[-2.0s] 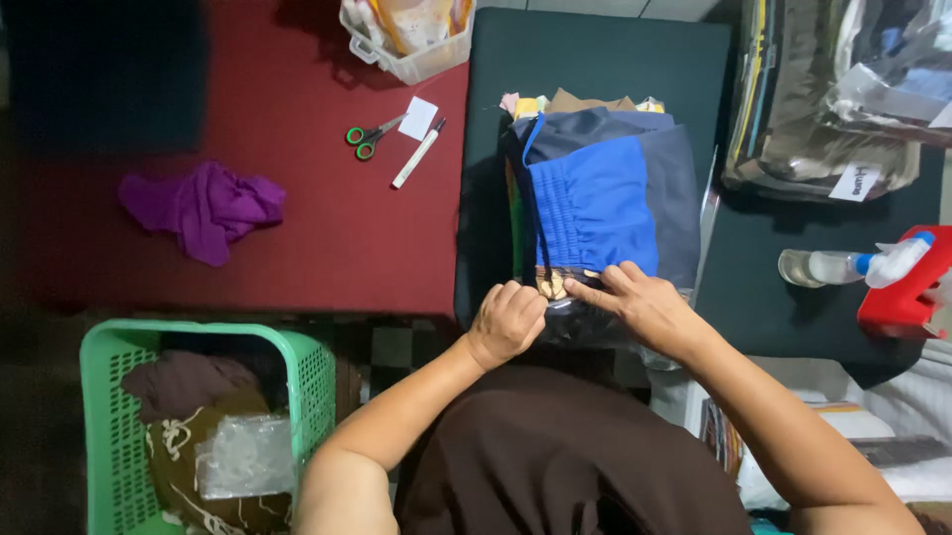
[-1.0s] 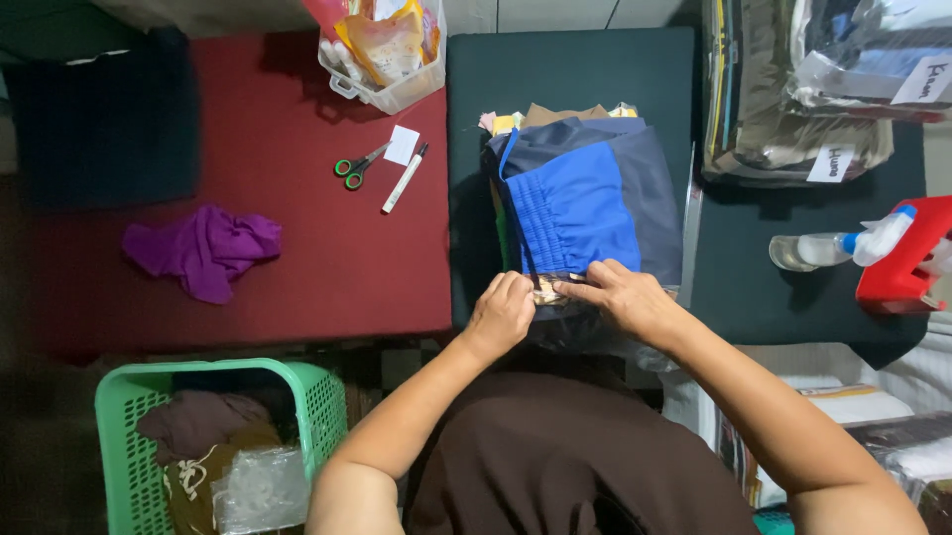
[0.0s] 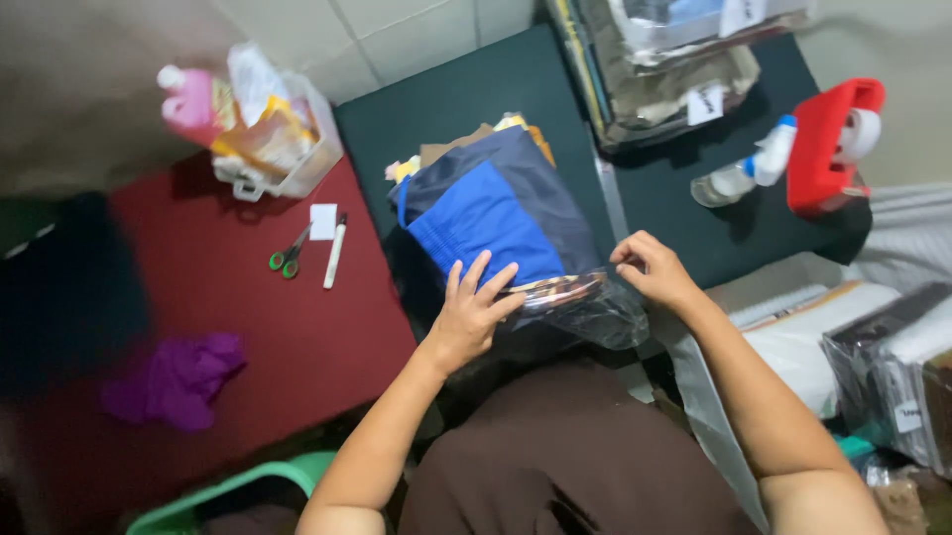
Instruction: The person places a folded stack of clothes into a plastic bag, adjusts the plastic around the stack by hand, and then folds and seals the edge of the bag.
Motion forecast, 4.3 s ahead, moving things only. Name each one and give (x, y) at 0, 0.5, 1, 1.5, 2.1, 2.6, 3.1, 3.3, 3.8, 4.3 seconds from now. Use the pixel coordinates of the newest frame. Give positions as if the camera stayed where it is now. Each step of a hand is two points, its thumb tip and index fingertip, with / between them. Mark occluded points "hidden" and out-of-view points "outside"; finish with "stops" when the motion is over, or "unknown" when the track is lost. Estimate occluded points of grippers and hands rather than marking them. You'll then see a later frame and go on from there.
clear plastic bag: (574, 312) (580, 311) (569, 300) (571, 300) (570, 298) (566, 302) (554, 295) (549, 296) (550, 301) (540, 301)
left hand: (498, 312)/(521, 295) (500, 309)/(526, 282) (493, 309)/(518, 282) (493, 311)/(520, 285) (491, 310)/(517, 283) (493, 315)/(514, 287) (512, 297)/(511, 277) (520, 291)/(513, 277) (511, 300)/(504, 299) (487, 291)/(481, 290)
right hand: (620, 269)/(617, 260) (604, 268)/(603, 267) (587, 250)/(583, 247) (588, 253)/(587, 254) (593, 273)/(592, 272) (578, 256)/(578, 253) (580, 267)/(570, 254) (569, 262)/(571, 253) (568, 259)/(564, 251) (564, 248)/(561, 243)

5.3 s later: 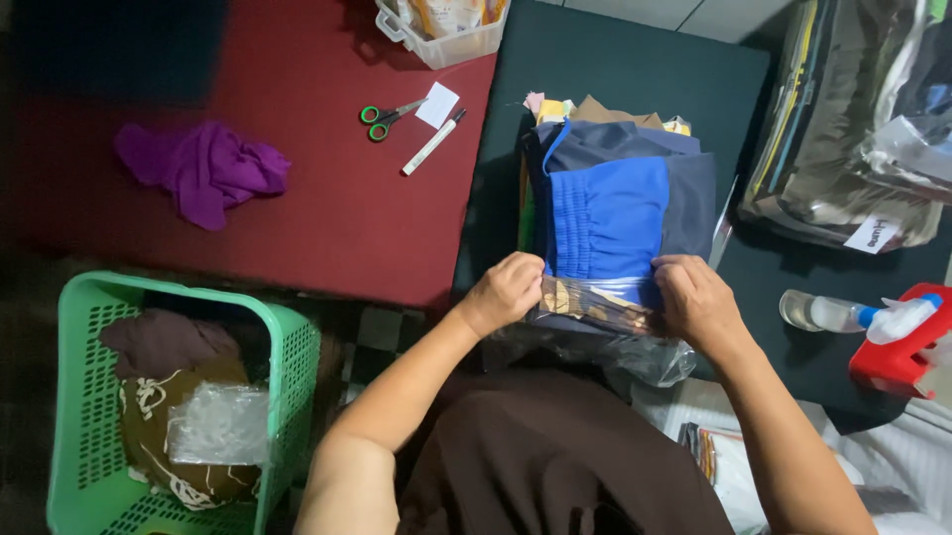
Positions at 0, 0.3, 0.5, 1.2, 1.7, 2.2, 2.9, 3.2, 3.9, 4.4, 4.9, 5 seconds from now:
clear plastic bag: (598, 324) (601, 328) (605, 327) (605, 335) (593, 347) (586, 355) (574, 370) (569, 372) (577, 361) (591, 357) (603, 340) (601, 338)
stack of folded clothes: (613, 220) (619, 225) (622, 229) (622, 229) (607, 250) (598, 256) (591, 262) (588, 262) (600, 251) (615, 245) stops
left hand: (537, 280)/(532, 281) (541, 278)/(535, 273) (518, 296)/(521, 287) (517, 292)/(519, 286) (506, 300)/(510, 293) (496, 310)/(509, 298) (491, 303)/(498, 289) (477, 306)/(479, 278) (488, 285)/(491, 268) (507, 295)/(504, 293) (520, 280)/(517, 278) (520, 272)/(517, 270)
right hand: (662, 279)/(664, 278) (671, 272)/(670, 267) (722, 290)/(724, 277) (691, 311)/(688, 301) (672, 323)/(669, 307) (666, 333)/(662, 324) (663, 321)/(659, 309) (663, 323)/(662, 315) (668, 308)/(671, 300) (683, 336)/(686, 337) (690, 297)/(697, 296) (692, 293)/(698, 293)

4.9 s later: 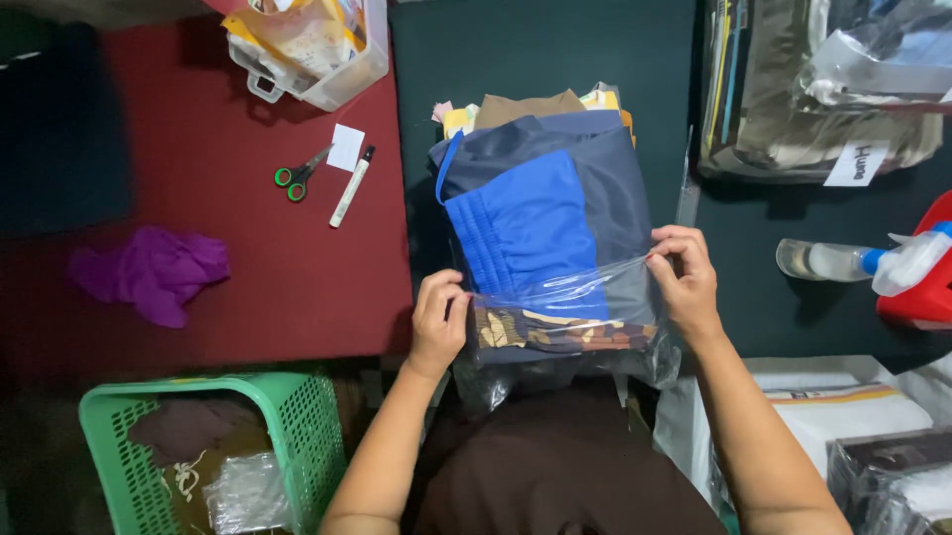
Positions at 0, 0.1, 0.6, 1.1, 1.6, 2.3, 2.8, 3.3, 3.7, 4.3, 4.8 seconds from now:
left hand: (464, 292)/(458, 293) (462, 283)/(458, 283) (462, 292)/(463, 281) (454, 294)/(456, 284) (448, 279)/(457, 268) (450, 294)/(446, 287) (463, 297)/(459, 294) (471, 294)/(471, 291) (467, 272)/(467, 270) (451, 276)/(450, 267) (456, 284)/(455, 272)
right hand: (650, 257)/(656, 254) (652, 252)/(657, 250) (644, 272)/(643, 263) (640, 285)/(641, 278) (631, 254)/(634, 245) (649, 272)/(653, 269) (656, 270)/(658, 264) (651, 263)/(659, 256) (649, 244)/(653, 239) (647, 246)/(648, 240) (636, 272)/(639, 265)

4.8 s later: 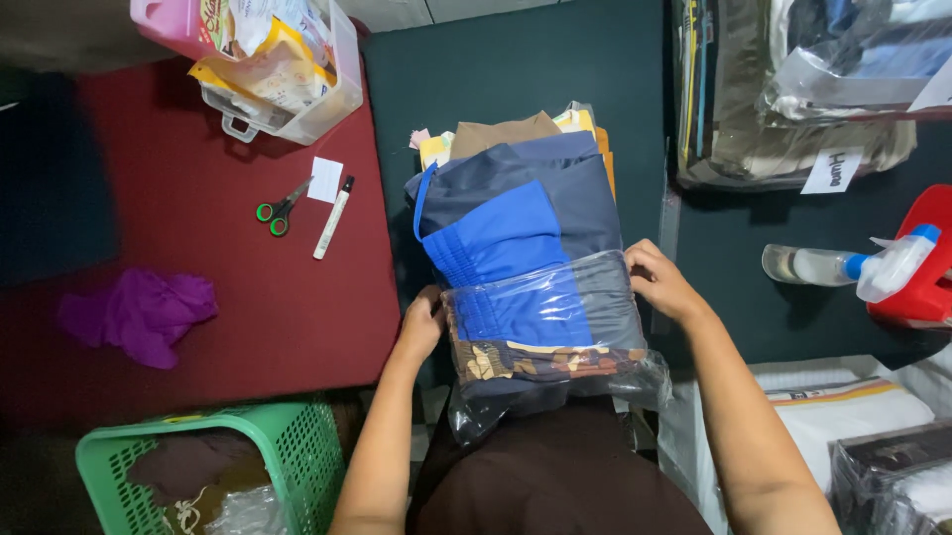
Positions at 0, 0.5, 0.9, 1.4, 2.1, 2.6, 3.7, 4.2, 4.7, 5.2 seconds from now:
left hand: (447, 305)/(445, 293) (437, 297)/(449, 284) (444, 281)/(452, 264) (437, 303)/(438, 300) (447, 291)/(444, 288) (446, 289)/(447, 277) (436, 290)/(447, 268) (436, 283)/(432, 266) (441, 306)/(438, 303) (446, 292)/(441, 293)
right hand: (624, 282)/(627, 276) (623, 257)/(624, 257) (620, 245)/(621, 242) (637, 249)/(638, 247) (625, 239)/(628, 235) (628, 248)/(626, 237) (626, 251)/(627, 250) (621, 239)/(621, 231) (640, 251)/(640, 249) (630, 224)/(634, 221)

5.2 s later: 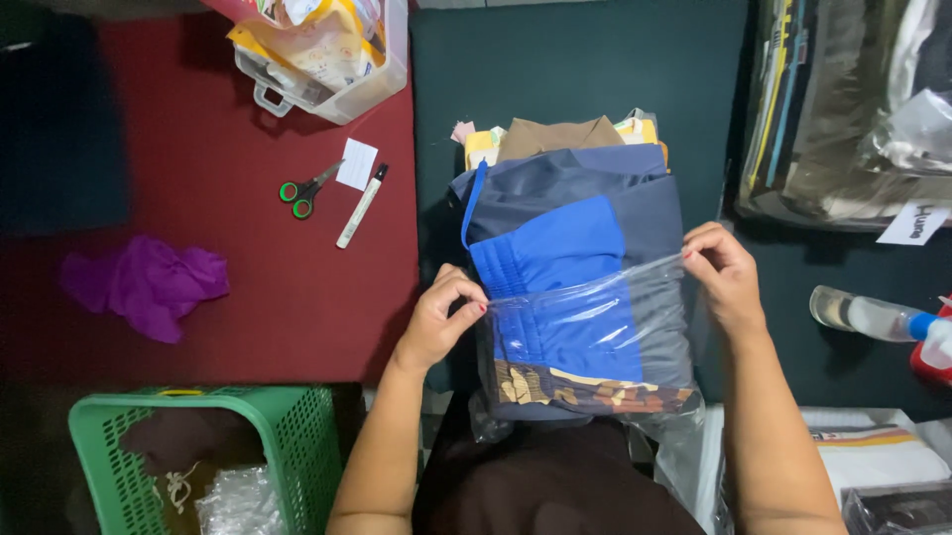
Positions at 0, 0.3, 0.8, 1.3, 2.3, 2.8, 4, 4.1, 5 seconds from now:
clear plastic bag: (589, 354) (585, 350) (585, 345) (577, 349) (585, 369) (587, 357) (591, 330) (592, 330) (579, 334)
stack of folded clothes: (574, 267) (574, 267) (574, 267) (569, 276) (576, 287) (578, 279) (582, 272) (582, 272) (572, 274)
left hand: (485, 306)/(480, 306) (475, 279)/(473, 284) (471, 289)/(471, 277) (477, 296)/(482, 282) (472, 280)/(474, 263) (466, 286)/(466, 280) (484, 251)/(482, 248) (489, 244)/(484, 244) (474, 273)/(473, 265)
right hand: (684, 257)/(689, 255) (679, 257)/(684, 255) (681, 270)/(681, 263) (668, 281)/(673, 277) (676, 253)/(678, 248) (683, 262)/(680, 257) (677, 223)/(686, 224) (676, 220)/(684, 219) (674, 259)/(676, 254)

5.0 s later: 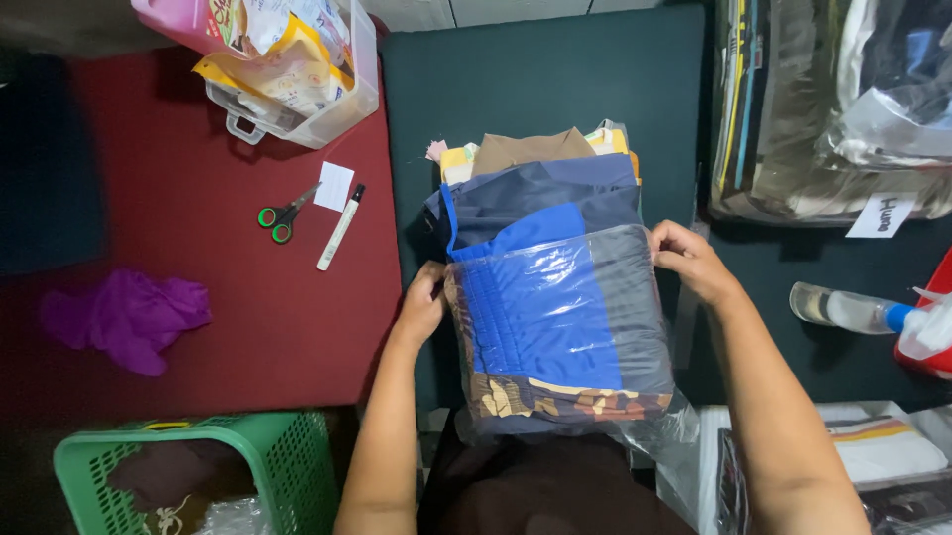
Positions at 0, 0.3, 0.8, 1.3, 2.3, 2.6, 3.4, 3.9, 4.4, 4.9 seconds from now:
clear plastic bag: (562, 339) (563, 339) (562, 350) (567, 370) (572, 341) (571, 332) (567, 329) (565, 334) (563, 346) (558, 342)
stack of folded clothes: (550, 279) (551, 280) (550, 286) (554, 303) (558, 277) (558, 277) (553, 280) (552, 283) (554, 292) (549, 295)
left hand: (454, 283)/(452, 275) (456, 289)/(457, 274) (438, 285)/(456, 277) (435, 275)/(447, 250) (462, 279)/(455, 280) (455, 256)/(450, 253) (447, 269)/(446, 259) (449, 266)/(450, 260) (429, 264)/(453, 263) (435, 255)/(435, 234)
right hand: (651, 258)/(652, 253) (650, 266)/(649, 254) (646, 245)/(642, 245) (640, 239)/(641, 238) (659, 246)/(663, 243) (649, 214)/(655, 212) (651, 240)/(652, 233) (644, 235)/(641, 227) (648, 222)/(648, 226) (647, 216)/(648, 210)

